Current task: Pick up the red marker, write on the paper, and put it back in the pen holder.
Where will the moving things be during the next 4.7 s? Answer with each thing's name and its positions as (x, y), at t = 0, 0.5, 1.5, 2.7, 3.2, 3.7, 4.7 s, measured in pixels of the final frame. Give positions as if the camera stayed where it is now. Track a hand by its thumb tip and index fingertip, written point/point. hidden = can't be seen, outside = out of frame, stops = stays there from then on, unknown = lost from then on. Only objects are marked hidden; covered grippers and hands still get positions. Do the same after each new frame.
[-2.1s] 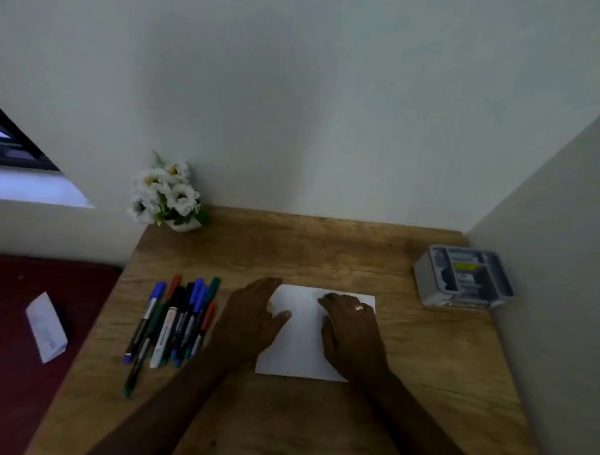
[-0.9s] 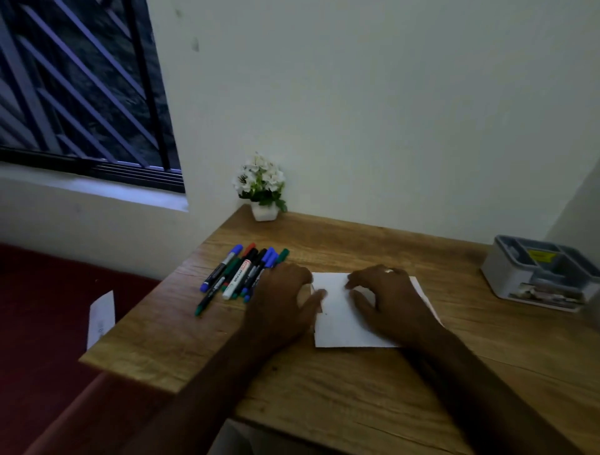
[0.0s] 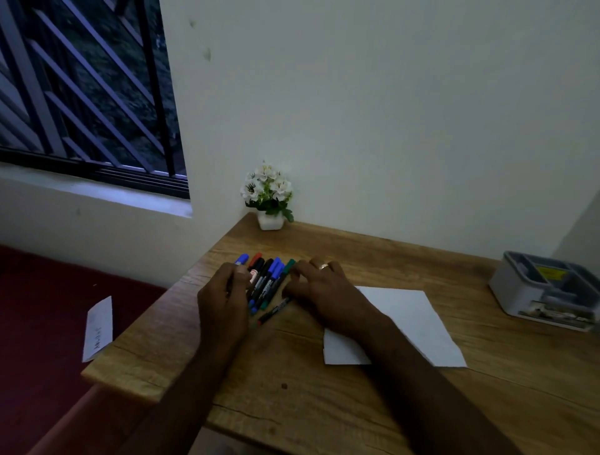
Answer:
red marker with black barrel: (275, 311) (387, 265) (409, 311) (386, 291) (385, 300) stops
red marker cap: (255, 325) (355, 271) (325, 282) (333, 289) stops
left hand: (239, 267)/(249, 277) (359, 272)/(368, 274) (333, 291)/(334, 282) (342, 302)/(343, 259) (341, 298)/(347, 260) stops
right hand: (293, 295)/(283, 290) (370, 263)/(367, 275) (378, 301)/(372, 309) (356, 294)/(361, 302) (352, 299)/(355, 304) stops

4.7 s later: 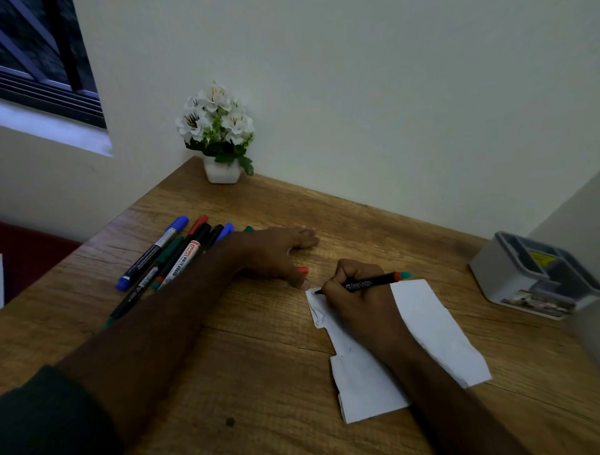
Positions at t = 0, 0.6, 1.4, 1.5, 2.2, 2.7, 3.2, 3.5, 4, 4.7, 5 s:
red marker with black barrel: (365, 283) (365, 283) (376, 277) (378, 278) (367, 284) (370, 284) (370, 282) (389, 278) (374, 284) stops
right hand: (324, 283)/(334, 297) (328, 282)/(336, 296) (337, 274)/(343, 290) (338, 276)/(343, 289) (327, 285)/(340, 298) (332, 284)/(342, 297) (333, 282)/(342, 295) (348, 272)/(351, 286) (337, 281)/(343, 293) stops

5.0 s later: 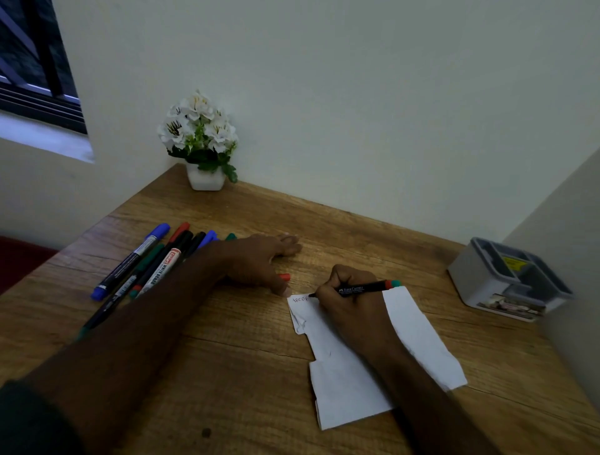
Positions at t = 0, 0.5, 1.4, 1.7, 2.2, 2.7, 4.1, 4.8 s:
red marker with black barrel: (356, 289) (356, 289) (376, 278) (367, 277) (397, 271) (374, 270) (568, 263) (530, 266)
red marker cap: (284, 278) (284, 278) (276, 279) (283, 278) (322, 249) (329, 261) outside (542, 262)
left hand: (292, 290)/(306, 239) (293, 290)/(305, 239) (296, 278)/(300, 254) (286, 279)/(290, 274) (320, 253)/(327, 251) (328, 260)/(334, 260) (485, 293)/(478, 272) (484, 289)/(474, 263)
right hand: (322, 287)/(326, 299) (321, 287)/(329, 300) (340, 266)/(342, 276) (347, 272)/(345, 274) (378, 261)/(372, 268) (347, 260)/(351, 270) (584, 260)/outside (546, 254)/(580, 238)

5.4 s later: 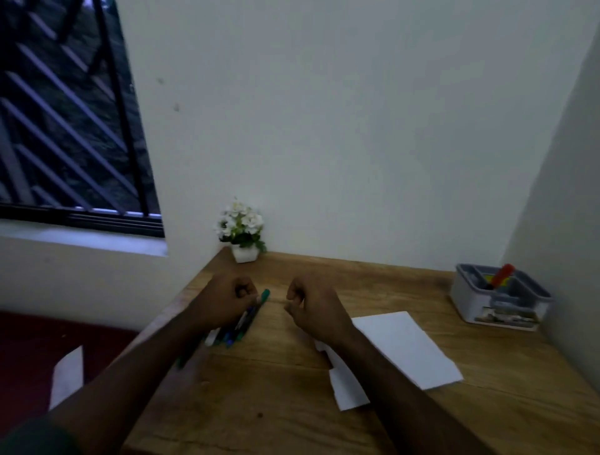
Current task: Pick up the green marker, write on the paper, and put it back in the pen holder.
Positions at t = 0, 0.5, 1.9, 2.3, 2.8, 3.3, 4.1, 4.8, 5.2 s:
green marker with black barrel: (254, 313) hidden (377, 298) (371, 301) (369, 310) stops
green marker cap: (263, 296) hidden (332, 301) (329, 308) stops
left hand: (257, 298)/(253, 302) (235, 304)/(232, 310) (329, 296)/(329, 292) (329, 311)/(333, 302) (329, 320)/(333, 301) stops
right hand: (287, 308)/(290, 300) (259, 312)/(266, 311) (374, 284)/(359, 278) (352, 284)/(341, 301) (338, 313)/(337, 316) (339, 314)/(342, 321) stops

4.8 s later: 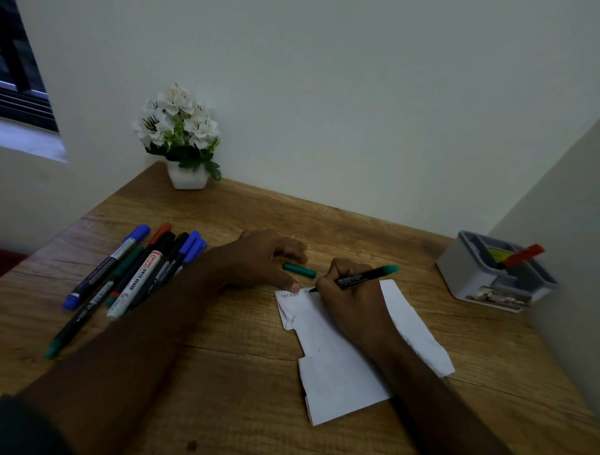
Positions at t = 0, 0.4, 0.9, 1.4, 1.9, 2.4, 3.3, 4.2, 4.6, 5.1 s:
right hand: (321, 280)/(327, 292) (321, 279)/(329, 292) (320, 280)/(330, 293) (322, 279)/(329, 292) (324, 279)/(333, 290) (323, 277)/(331, 291) (328, 278)/(336, 290) stops

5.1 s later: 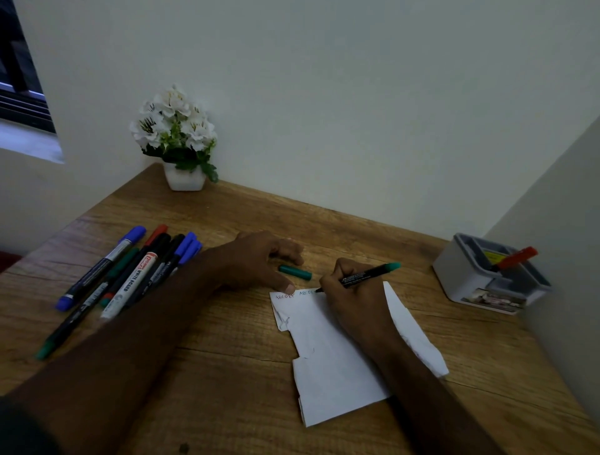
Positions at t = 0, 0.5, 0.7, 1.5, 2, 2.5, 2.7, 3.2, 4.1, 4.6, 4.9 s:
green marker with black barrel: (358, 278) (361, 277) (363, 275) (378, 272) (381, 269) (370, 265) (371, 263) (395, 232) (544, 238) (548, 235) (529, 249)
green marker cap: (294, 272) (294, 272) (294, 272) (308, 257) (319, 255) (326, 262) (328, 261) (358, 247) (576, 224) (584, 228) (546, 238)
left hand: (294, 289)/(306, 259) (295, 289)/(306, 260) (296, 287)/(306, 260) (303, 255)/(309, 248) (313, 253)/(320, 251) (322, 262)/(324, 263) (321, 260)/(322, 265) (336, 251)/(339, 247) (451, 253)/(443, 255) (447, 253)/(441, 256) (453, 258)/(446, 257)
right hand: (324, 278)/(333, 290) (326, 278)/(335, 291) (328, 276)/(337, 290) (348, 260)/(346, 270) (351, 260)/(350, 267) (340, 257)/(352, 270) (339, 256)/(353, 271) (370, 244)/(363, 233) (547, 229)/(563, 221) (555, 226)/(559, 225) (522, 246)/(523, 243)

